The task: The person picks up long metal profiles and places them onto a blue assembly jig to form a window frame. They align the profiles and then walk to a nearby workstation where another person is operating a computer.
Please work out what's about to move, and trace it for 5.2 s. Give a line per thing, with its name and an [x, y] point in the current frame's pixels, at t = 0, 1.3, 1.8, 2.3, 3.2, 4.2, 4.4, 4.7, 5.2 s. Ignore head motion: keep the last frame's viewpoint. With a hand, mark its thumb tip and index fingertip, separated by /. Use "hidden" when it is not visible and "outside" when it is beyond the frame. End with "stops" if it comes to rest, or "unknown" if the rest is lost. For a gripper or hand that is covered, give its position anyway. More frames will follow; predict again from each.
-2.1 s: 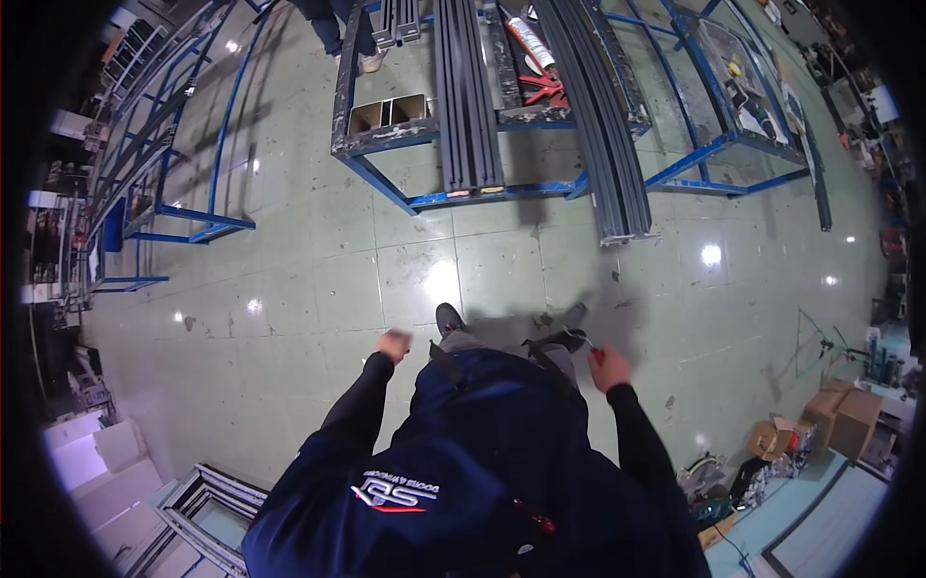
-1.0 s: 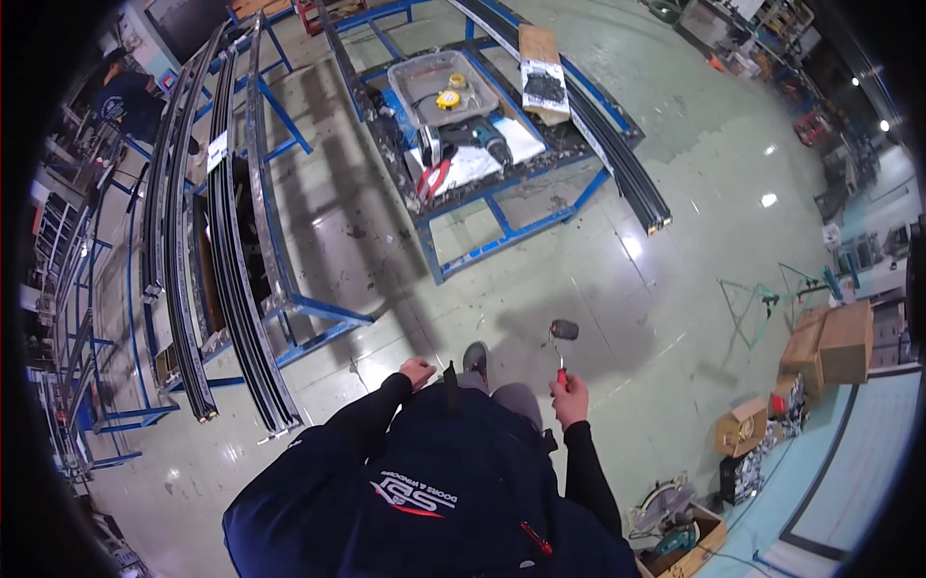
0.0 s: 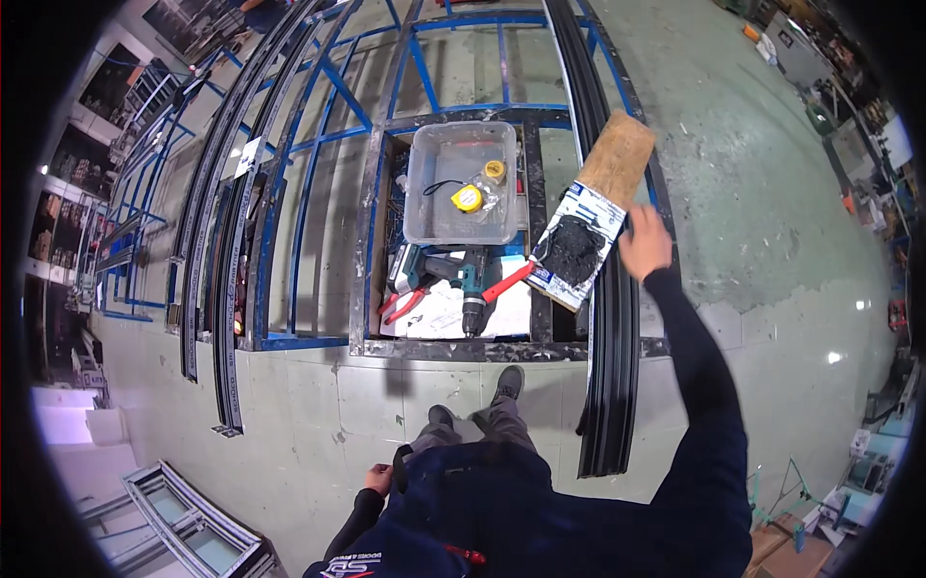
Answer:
red-handled putty knife: [524, 272] [421, 139] [372, 92] stops
wooden board with black sealant: [593, 207] [543, 182] [433, 141] [420, 146] stops
left hand: [393, 466]/[388, 467] [396, 423]/[393, 429] [346, 405]/[349, 412] [387, 377]/[385, 376] [411, 454]/[410, 449] [321, 524]/[326, 526] [308, 503]/[311, 506] [260, 471]/[264, 472] [219, 403]/[221, 406]
right hand: [632, 228]/[630, 204] [564, 207]/[560, 154] [429, 168]/[447, 129] [334, 379]/[332, 375] [372, 499]/[370, 493] [312, 438]/[320, 431] [300, 427]/[309, 421] [298, 406]/[307, 402] [353, 494]/[357, 498]

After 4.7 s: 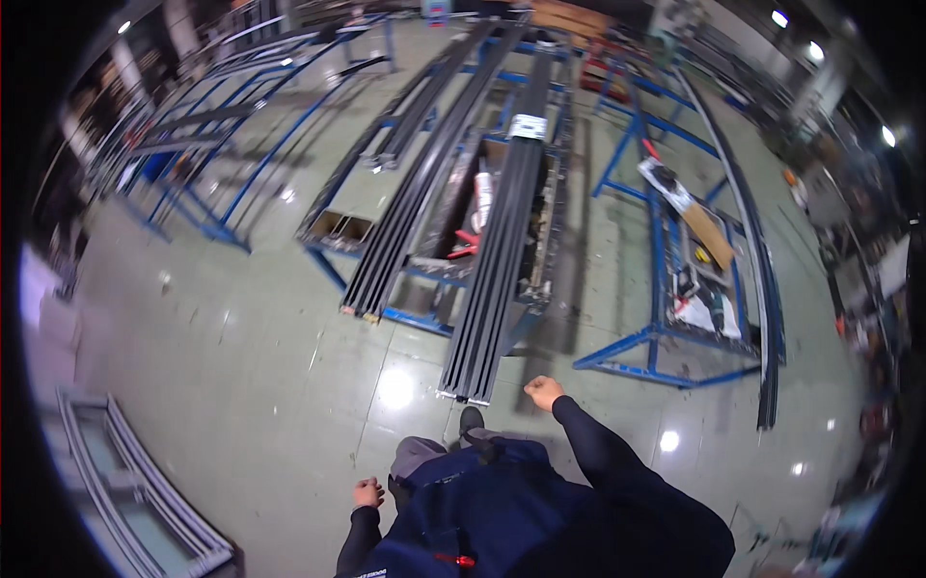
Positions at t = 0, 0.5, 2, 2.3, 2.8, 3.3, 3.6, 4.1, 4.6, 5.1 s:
long dark metal profile: [446, 133] [446, 133] [458, 122] [455, 123] [458, 128] [457, 128] [460, 129] [470, 130] [482, 134] [466, 155]
left hand: [377, 476]/[377, 479] [337, 369]/[336, 374] [375, 276]/[362, 270] [373, 294]/[358, 275] [384, 300]/[371, 279] [387, 302]/[375, 279] [395, 294]/[382, 262] [404, 283]/[397, 251] [417, 278]/[410, 252] [410, 281]/[405, 263]
right hand: [529, 389]/[534, 388] [526, 505]/[527, 510] [490, 509]/[492, 511] [482, 516]/[484, 517] [499, 481]/[500, 482] [490, 501]/[491, 504] [499, 487]/[501, 488] [494, 500]/[496, 502] [514, 463]/[514, 464] [518, 457]/[516, 458]

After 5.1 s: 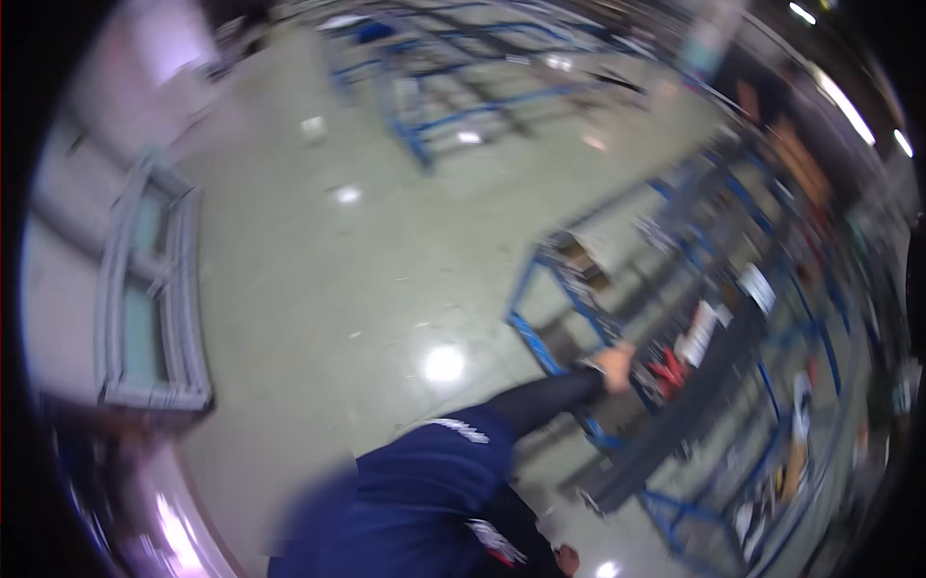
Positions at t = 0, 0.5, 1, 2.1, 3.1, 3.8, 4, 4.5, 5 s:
long dark metal profile: [697, 267] [718, 252] [857, 369] stops
left hand: [620, 380]/[622, 356] [613, 376]/[617, 337] [561, 322]/[553, 324] [568, 544]/[558, 531] [660, 514]/[647, 514] [657, 548]/[646, 547] [671, 534]/[660, 531] [674, 518]/[661, 515] [668, 513]/[656, 509]
right hand: [561, 544]/[557, 542] [533, 557]/[530, 558] [529, 561]/[527, 561] outside outside outside outside outside outside

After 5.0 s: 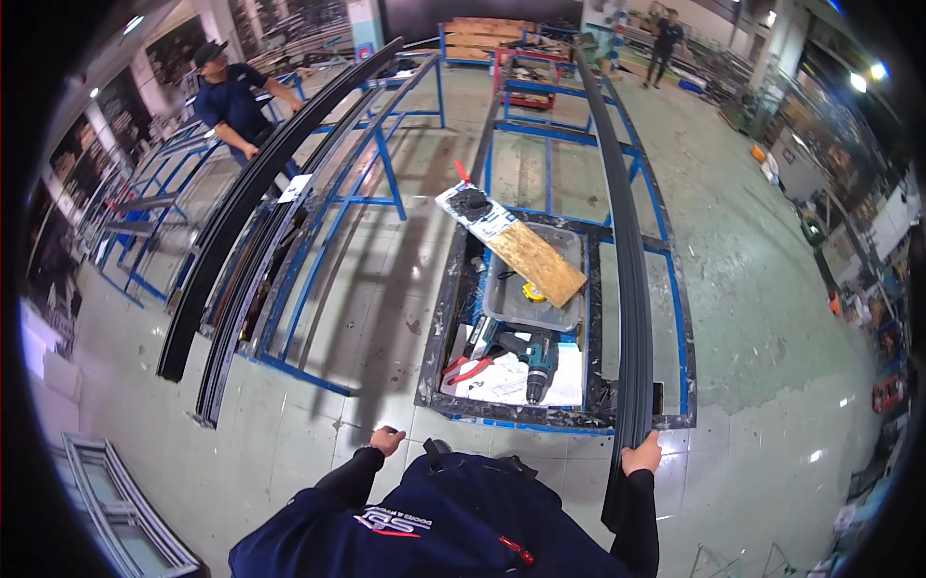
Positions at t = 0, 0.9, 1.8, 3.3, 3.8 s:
dark metal profile with white label: [295, 189] [295, 189] [260, 199] [296, 183] [297, 179]
left hand: [403, 433]/[397, 436] [346, 483]/[346, 487] [184, 356]/[174, 350] [229, 384]/[225, 370] [224, 348]/[230, 360]
right hand: [627, 449]/[649, 437] [423, 380]/[436, 363] [240, 365]/[244, 351] [216, 363]/[255, 364] [219, 367]/[256, 365]

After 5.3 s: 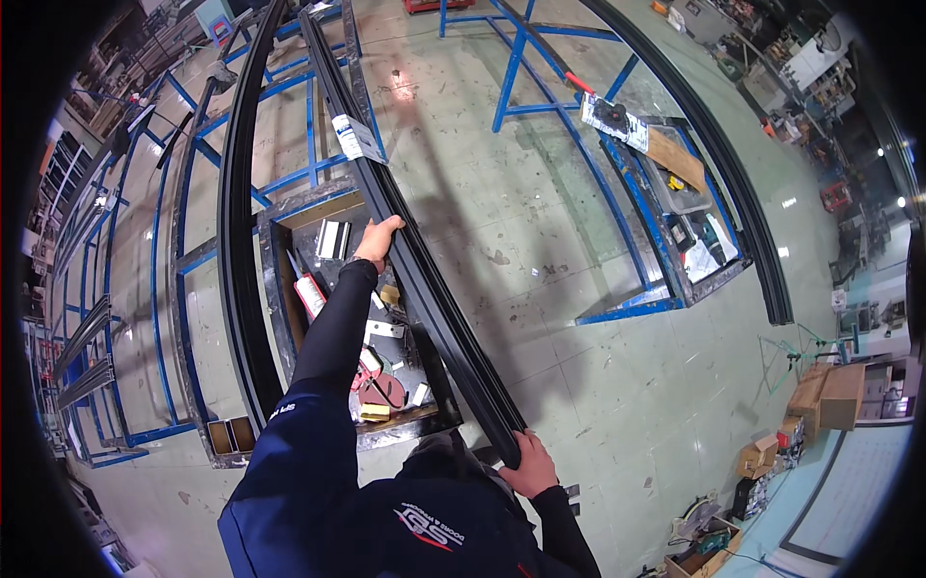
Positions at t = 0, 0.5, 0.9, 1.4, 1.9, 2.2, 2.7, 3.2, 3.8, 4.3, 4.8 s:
left hand: [402, 222]/[397, 218] [419, 214]/[392, 209] [420, 214]/[392, 210] [420, 214]/[394, 210] [421, 214]/[396, 210] [421, 214]/[398, 210] stops
right hand: [504, 467]/[522, 432] [515, 448]/[528, 434] [516, 446]/[530, 436] stops

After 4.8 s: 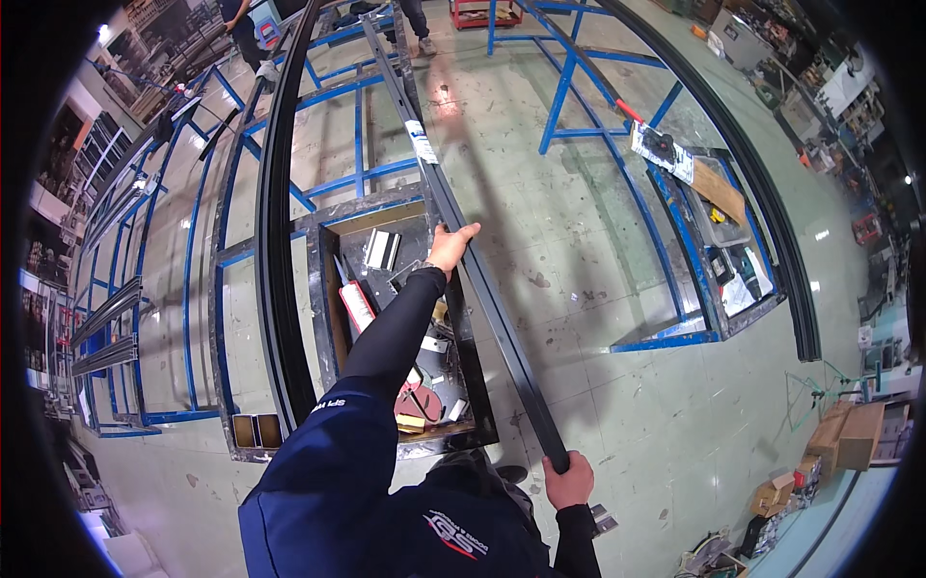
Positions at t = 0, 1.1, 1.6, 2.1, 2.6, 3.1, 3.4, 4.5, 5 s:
dark metal profile with white label: [421, 143] [417, 146] [478, 258] [624, 442] [680, 469] [727, 478] [732, 474] [720, 471] [720, 471]
left hand: [477, 226]/[446, 227] [432, 226]/[476, 241] [514, 339]/[553, 348] [627, 444]/[654, 440] [713, 447]/[727, 435] [762, 449]/[769, 432] [764, 445]/[773, 427] [742, 443]/[750, 425] [741, 441]/[750, 427]
right hand: [548, 463]/[564, 463] [573, 481]/[590, 475] [659, 523]/[668, 520] [749, 507]/[758, 500] [808, 434]/[815, 426] [831, 387]/[833, 381] [837, 375]/[838, 368] stops

